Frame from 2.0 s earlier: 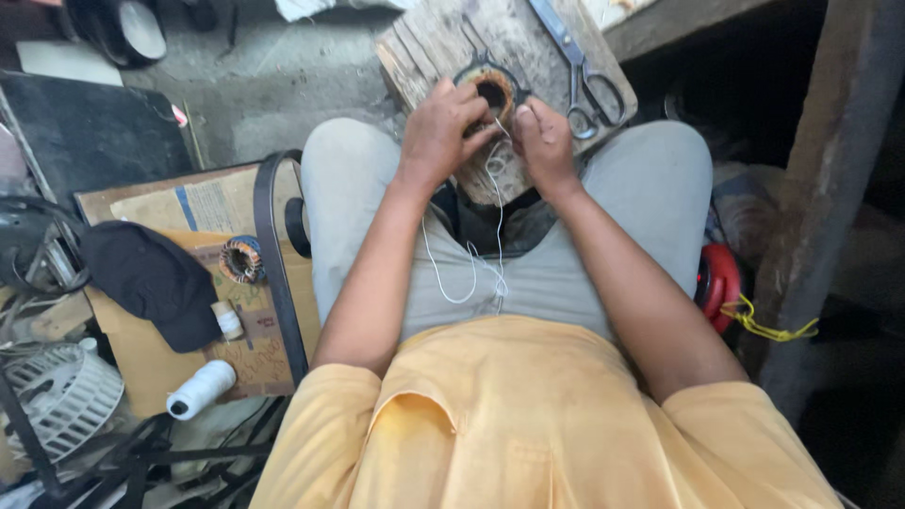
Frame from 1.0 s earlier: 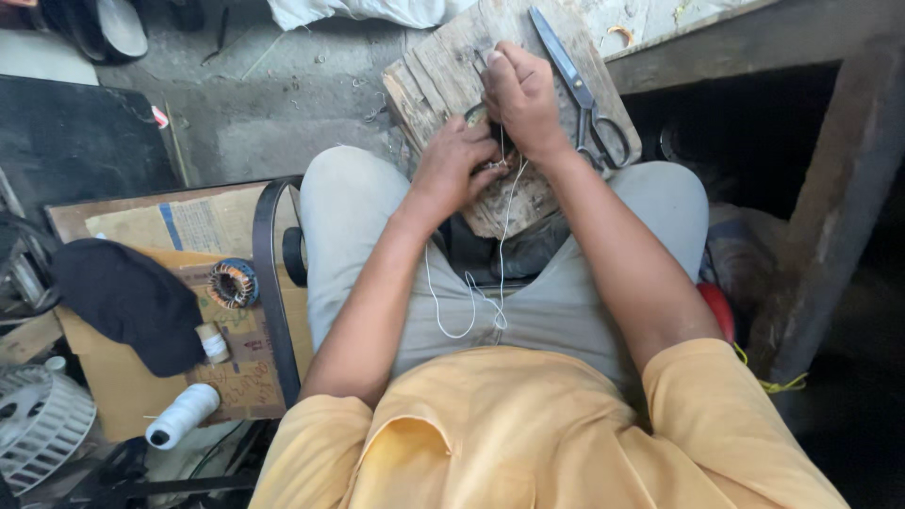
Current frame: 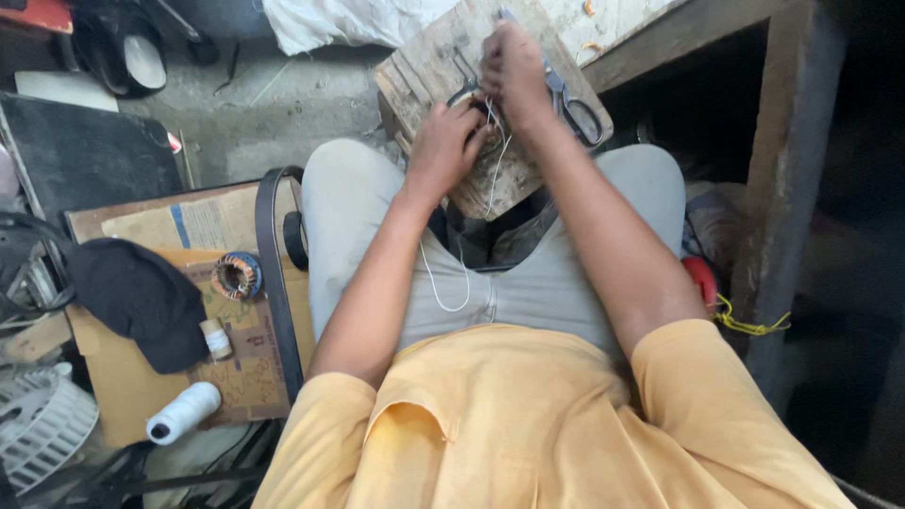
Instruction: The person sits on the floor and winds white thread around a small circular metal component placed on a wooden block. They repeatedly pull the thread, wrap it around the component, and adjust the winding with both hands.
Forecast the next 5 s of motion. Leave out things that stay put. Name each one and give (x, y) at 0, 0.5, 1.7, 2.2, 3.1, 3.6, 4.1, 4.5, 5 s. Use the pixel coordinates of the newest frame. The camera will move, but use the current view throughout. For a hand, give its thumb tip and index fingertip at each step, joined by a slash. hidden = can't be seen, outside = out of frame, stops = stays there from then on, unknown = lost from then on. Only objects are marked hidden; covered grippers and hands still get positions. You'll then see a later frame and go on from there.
length of white thread: (495, 184) (585, 179) (550, 266) (578, 295) (606, 244) (587, 260) (564, 202) (551, 196) (633, 261)
right hand: (503, 27)/(501, 50) (660, 66)/(650, 95) (595, 287)/(592, 298) (648, 319)/(634, 290) (455, 248)/(459, 256) (545, 158)/(544, 143) (567, 159)/(557, 141) (534, 190)/(534, 183) (523, 161)/(527, 161)

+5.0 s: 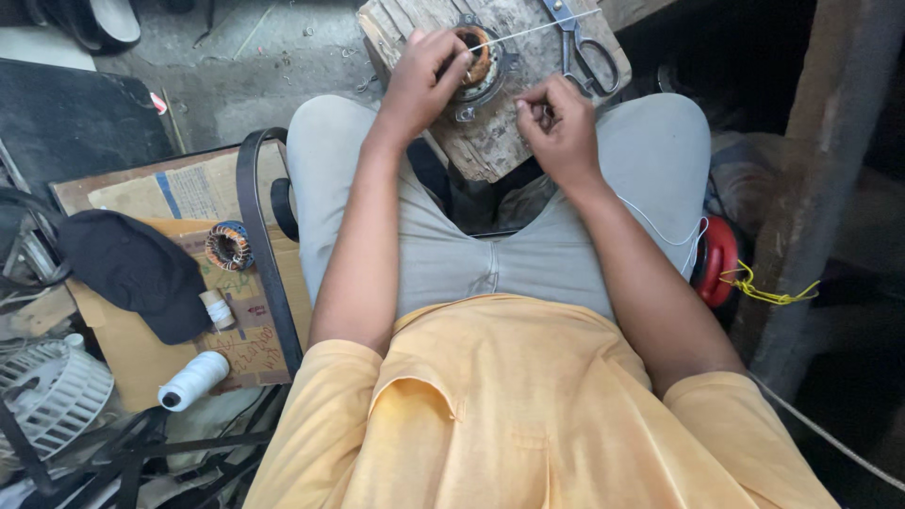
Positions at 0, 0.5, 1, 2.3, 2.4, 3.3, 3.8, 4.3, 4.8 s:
length of white thread: (643, 219) (641, 211) (641, 210) (640, 209) (640, 208) (630, 196) (628, 185) (621, 179) (562, 137)
left hand: (469, 58)/(457, 62) (464, 49)/(454, 56) (469, 49)/(459, 57) (476, 58)/(466, 63) (478, 62)/(466, 65) (485, 74)/(482, 66) stops
right hand: (523, 106)/(528, 106) (513, 108)/(519, 104) (510, 112)/(513, 113) (506, 114)/(518, 115) (507, 113)/(521, 114) (488, 110)/(507, 92) (492, 83)/(502, 69) (498, 70)/(506, 67) (595, 63)/(598, 59)

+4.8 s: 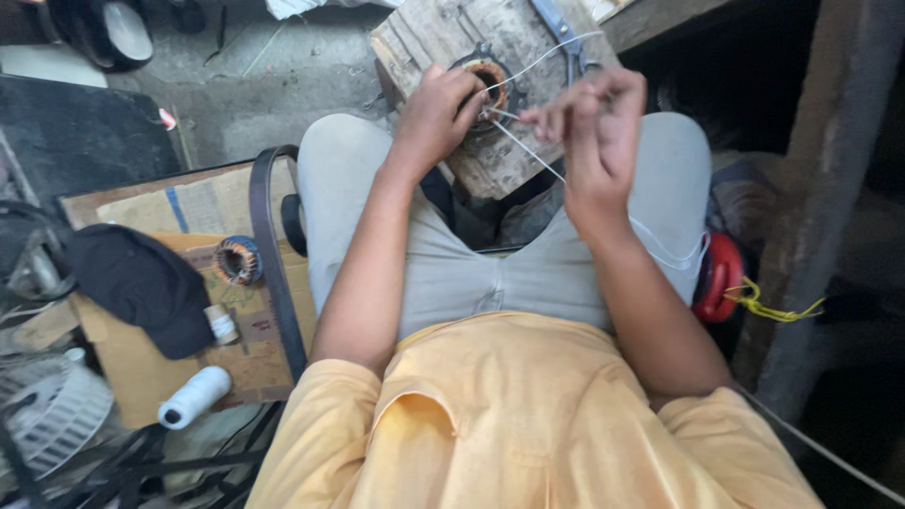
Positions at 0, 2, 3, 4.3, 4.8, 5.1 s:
length of white thread: (552, 170) (539, 205) (477, 227) (467, 219) (469, 223) (482, 233)
left hand: (480, 100)/(477, 96) (484, 98)/(477, 95) (487, 103)/(477, 100) (495, 111)/(491, 102) (494, 108)/(485, 101) (490, 104)/(480, 97)
right hand: (581, 103)/(584, 98) (672, 306)/(651, 311) (486, 136)/(500, 147) (578, 64)/(591, 64) (642, 114)/(655, 112) (540, 251)/(548, 246)

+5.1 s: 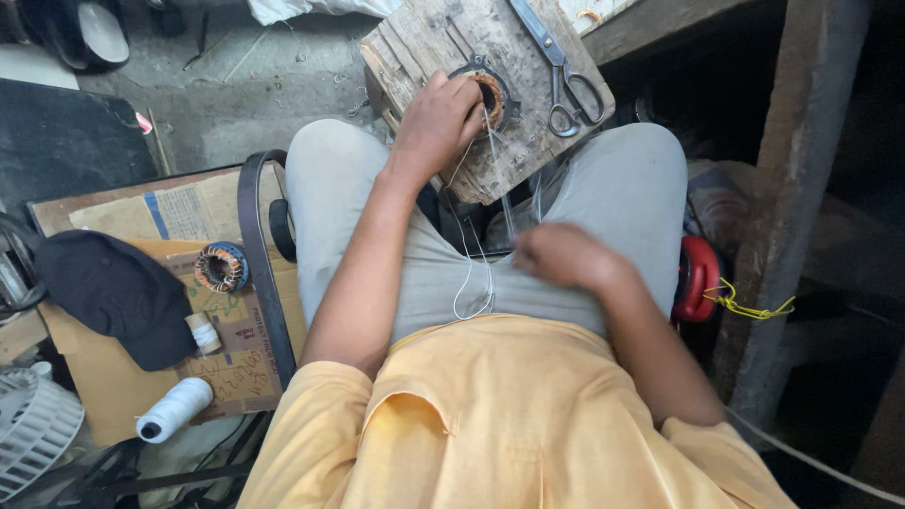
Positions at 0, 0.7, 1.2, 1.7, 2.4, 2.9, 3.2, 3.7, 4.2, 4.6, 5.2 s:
length of white thread: (474, 233) (465, 234) (464, 228) (457, 225) (579, 202) (473, 262) (483, 269) (479, 256) stops
left hand: (483, 107)/(473, 101) (482, 108)/(475, 102) (482, 110)/(475, 105) (480, 110)/(481, 92) (486, 109)/(479, 103) (486, 107)/(480, 102) (485, 108)/(479, 102) (483, 109)/(477, 100) (487, 128)/(485, 106) (485, 114)/(481, 106) (484, 107)/(480, 93)
right hand: (530, 250)/(537, 245) (490, 159)/(510, 160) (490, 136)/(502, 142) (491, 87)/(484, 87) (767, 371)/(738, 363) (610, 300)/(617, 282) (514, 179)/(530, 162) (499, 140)/(512, 139) (510, 108)/(520, 102) (524, 110)/(523, 95) (510, 134)/(516, 120)

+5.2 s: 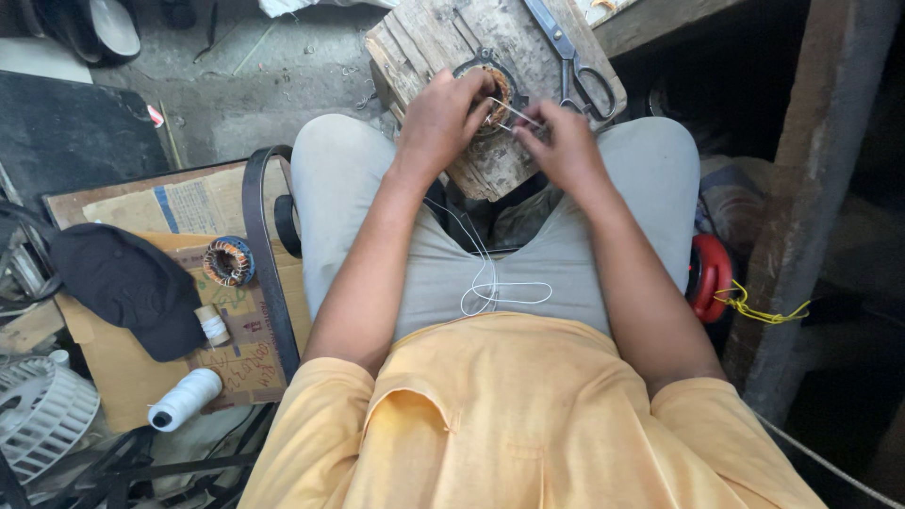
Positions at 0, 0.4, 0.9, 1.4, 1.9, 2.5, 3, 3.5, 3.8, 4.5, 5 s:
left hand: (490, 103)/(485, 88) (489, 101)/(482, 87) (490, 102)/(482, 87) (491, 104)/(479, 91) (484, 109)/(488, 100) (489, 113)/(488, 106) (491, 110)/(488, 104) (490, 110)/(487, 104) (491, 109)/(487, 105) (482, 106)/(476, 104) (491, 101)/(485, 97)
right hand: (516, 130)/(523, 115) (497, 128)/(509, 127) (535, 120)/(531, 107) (485, 133)/(485, 122) (547, 107)/(551, 103) (494, 143)/(496, 131) (504, 118)/(512, 116) (506, 128)/(519, 112) (512, 121)/(521, 115) (501, 133)/(507, 127) (504, 129)/(507, 126)

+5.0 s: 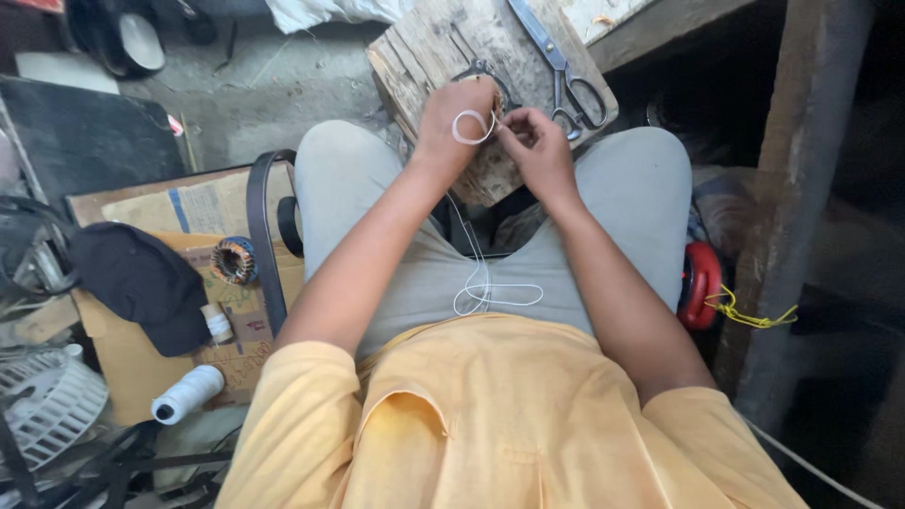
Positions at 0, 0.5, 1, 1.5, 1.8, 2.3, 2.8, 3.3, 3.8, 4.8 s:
left hand: (486, 102)/(480, 99) (475, 92)/(462, 81) (454, 62)/(445, 59) (482, 136)/(484, 107) (479, 138)/(482, 106) (491, 134)/(481, 113) (492, 132)/(478, 117) (492, 136)/(481, 117) (488, 136)/(476, 119) (491, 137)/(476, 122)
right hand: (499, 129)/(502, 127) (494, 129)/(504, 124) (495, 134)/(506, 128) (511, 120)/(500, 121) (519, 117)/(506, 128) (506, 124)/(493, 133) (520, 143)/(516, 159) (508, 134)/(517, 128) (489, 112)/(492, 114) (505, 142)/(514, 148)

